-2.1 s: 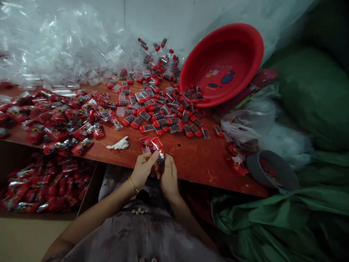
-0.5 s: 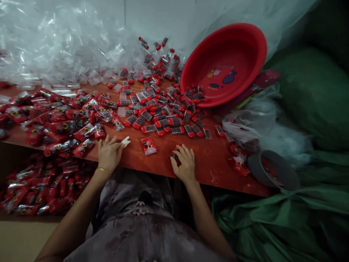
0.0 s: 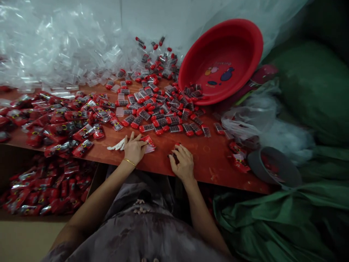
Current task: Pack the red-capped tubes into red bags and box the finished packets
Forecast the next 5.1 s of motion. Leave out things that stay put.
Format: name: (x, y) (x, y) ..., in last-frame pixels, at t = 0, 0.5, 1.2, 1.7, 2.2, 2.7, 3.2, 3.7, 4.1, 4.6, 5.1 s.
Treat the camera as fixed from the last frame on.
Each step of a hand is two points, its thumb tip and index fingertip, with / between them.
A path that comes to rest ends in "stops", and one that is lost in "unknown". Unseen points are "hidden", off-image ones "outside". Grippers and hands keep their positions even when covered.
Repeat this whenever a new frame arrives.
red printed bag: (148, 143) (153, 140) (153, 147) (156, 147) (158, 151) (158, 149) (159, 149) (155, 151) (154, 149) (148, 146) (125, 141)
red-capped tube: (176, 154) (178, 152) (180, 147) (183, 149) (169, 168) (168, 164) (165, 159) hidden hidden hidden hidden
left hand: (147, 145)/(148, 143) (152, 147)/(152, 141) (156, 145)/(151, 149) (156, 147)/(152, 151) (159, 150)/(155, 154) (163, 155)/(160, 154) (162, 154)/(163, 158) (166, 154)/(164, 160) (163, 154)/(165, 159) (157, 151)/(160, 155) (88, 130)/(104, 130)
right hand: (171, 155)/(170, 152) (156, 147)/(151, 150) (169, 150)/(169, 150) (185, 153)/(183, 150) (179, 167)/(170, 167) (177, 162)/(167, 164) (174, 160)/(165, 162) (166, 162)/(158, 162) (166, 158)/(159, 160) (155, 158)/(155, 158) (140, 129)/(144, 119)

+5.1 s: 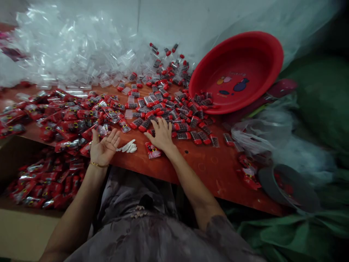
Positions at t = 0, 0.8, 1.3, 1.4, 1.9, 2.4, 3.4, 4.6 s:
red printed bag: (133, 144) (102, 134) stops
red printed bag: (153, 150) (154, 148) (155, 148) (156, 148) (156, 146) (161, 148) (159, 151) (162, 158)
red-capped tube: hidden hidden (175, 147) (175, 147) (175, 147) (175, 147) (172, 153) (167, 170)
left hand: (98, 129)/(112, 131) (155, 152)/(152, 144) (154, 148)/(154, 146) (153, 149)/(154, 146) (154, 152)/(153, 145) (160, 150)/(158, 147) (157, 149)/(154, 152) (167, 161)/(165, 158)
right hand: (147, 133)/(153, 123) (164, 156)/(164, 151) (163, 155)/(163, 151) (159, 154)/(162, 150) (162, 148)/(160, 153) (168, 149)/(166, 156) (173, 157)/(173, 148) (169, 171)/(165, 173)

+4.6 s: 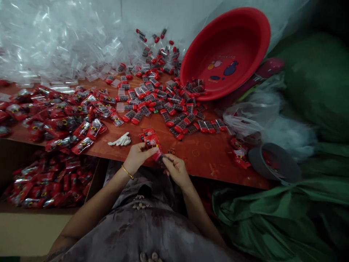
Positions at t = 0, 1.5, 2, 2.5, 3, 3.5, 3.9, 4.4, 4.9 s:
red printed bag: (154, 146) (157, 142) (151, 140) (140, 144) (147, 151) (143, 142) (112, 138) hidden hidden
left hand: (160, 149)/(158, 147) (162, 150)/(161, 154) (160, 144)/(160, 150) (155, 149)/(154, 145) (153, 147)/(156, 147) (151, 150)/(153, 151) (119, 141)/(122, 145) (127, 140)/(123, 137) (148, 148)/(144, 140)
right hand: (163, 158)/(160, 161) (165, 155)/(159, 156) (158, 152)/(153, 153) (151, 152)/(152, 153) (148, 154)/(150, 158) (146, 154)/(150, 159) (143, 144)/(148, 140) (174, 139)/(180, 131) (151, 136)/(155, 138)

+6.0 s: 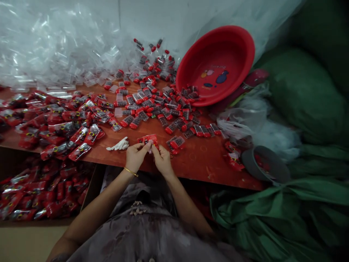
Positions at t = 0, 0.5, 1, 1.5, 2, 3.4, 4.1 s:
red printed bag: (151, 142) (161, 144) (160, 143) (165, 146) (160, 149) (153, 152) (151, 148)
red-capped tube: (177, 143) (177, 143) (177, 143) (181, 146) (177, 153) (160, 164) (158, 158)
left hand: (152, 144)/(151, 147) (159, 145)/(156, 146) (154, 142)/(152, 143) (160, 148)/(154, 149) (160, 150)/(156, 150) (160, 152)/(157, 152) (158, 152)/(156, 152)
right hand: (153, 146)/(152, 153) (159, 148)/(160, 157) (182, 147)/(176, 135) (175, 149)/(172, 148) (163, 151)/(167, 151) (160, 163)/(159, 169) (161, 159)/(160, 159)

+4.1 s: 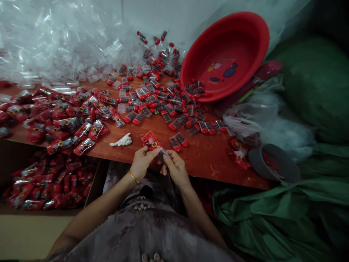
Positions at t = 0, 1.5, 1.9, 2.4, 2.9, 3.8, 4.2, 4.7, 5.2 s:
red printed bag: (153, 143) (144, 140) (142, 143) (143, 144) (131, 144) hidden hidden hidden hidden
red-capped tube: (161, 154) (149, 148) (147, 155) hidden hidden hidden hidden hidden hidden
left hand: (160, 148)/(158, 148) (150, 143)/(153, 151) (150, 144)/(154, 149) (150, 151)/(150, 158) (140, 150)/(140, 153) (118, 131)/(115, 126) (137, 140)/(138, 133) (149, 143)/(150, 141) (153, 142)/(152, 138)
right hand: (164, 154)/(163, 154) (151, 151)/(150, 152) (149, 159)/(149, 161) (141, 159)/(149, 163) (134, 154)/(142, 159) (167, 148)/(168, 145) (165, 149)/(165, 147) (164, 150)/(164, 149) (156, 141)/(153, 147)

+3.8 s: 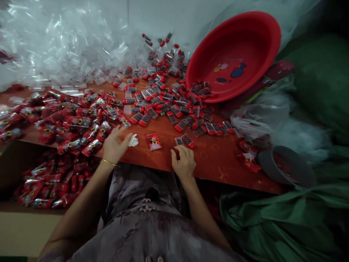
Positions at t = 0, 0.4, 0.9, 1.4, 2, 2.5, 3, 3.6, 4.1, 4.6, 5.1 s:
red printed bag: (154, 141) (154, 141) (155, 141) (160, 137) (157, 144) (160, 145) (157, 144) (159, 145) (159, 149) (159, 149) (156, 145)
red-capped tube: (179, 143) (179, 143) (179, 143) (179, 143) (180, 146) (181, 149) (176, 150) (172, 165) (171, 164) (172, 161) (167, 157)
left hand: (125, 132)/(122, 127) (144, 142)/(145, 135) (155, 144)/(157, 142) (161, 144)/(159, 139) (163, 145)/(155, 149) (161, 145)/(156, 147) (159, 142)/(156, 146) (162, 144)/(158, 148) (163, 147)/(160, 153) (168, 154)/(165, 153) (167, 149)/(167, 150)
right hand: (174, 150)/(175, 147) (172, 150)/(171, 149) (171, 151)/(171, 150) (163, 143)/(160, 148) (179, 145)/(171, 140) (187, 148)/(176, 141) (182, 153)/(180, 151) (172, 171)/(171, 155) (170, 169)/(171, 155) (170, 165)/(172, 152) (164, 160)/(167, 148)

